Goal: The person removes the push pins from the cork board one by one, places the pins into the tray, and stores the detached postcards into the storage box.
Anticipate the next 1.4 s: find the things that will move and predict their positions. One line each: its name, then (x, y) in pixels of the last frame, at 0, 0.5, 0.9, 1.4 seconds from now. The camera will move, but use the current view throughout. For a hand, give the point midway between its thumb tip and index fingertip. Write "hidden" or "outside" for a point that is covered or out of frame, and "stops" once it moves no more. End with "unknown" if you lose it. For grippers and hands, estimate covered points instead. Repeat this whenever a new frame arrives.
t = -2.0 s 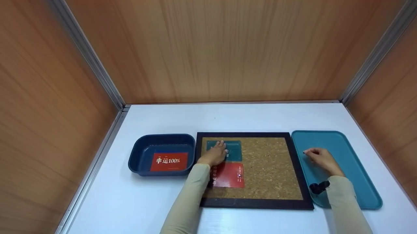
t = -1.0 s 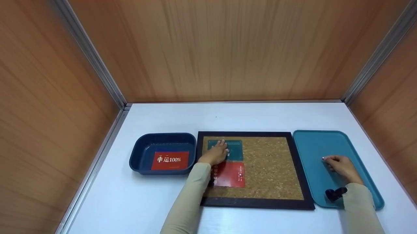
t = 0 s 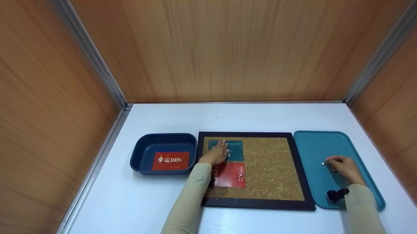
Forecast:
right hand: (324, 160) (322, 155) (316, 151) (303, 144)

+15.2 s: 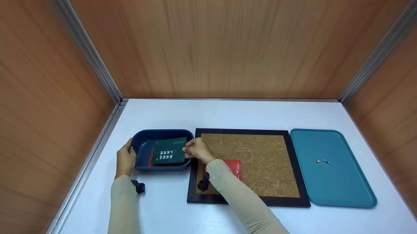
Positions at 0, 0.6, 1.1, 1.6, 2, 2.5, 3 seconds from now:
green postcard with white text: (169, 151) (170, 155) (170, 155) (169, 155) (169, 156) (169, 155) (168, 161)

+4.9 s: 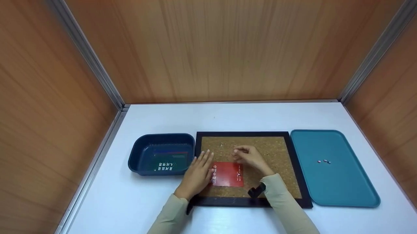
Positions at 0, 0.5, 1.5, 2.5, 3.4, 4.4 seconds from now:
left hand: (210, 161) (222, 170) (222, 176) (222, 176) unknown
right hand: (231, 150) (237, 161) (236, 173) (237, 175) (237, 174) (239, 171)

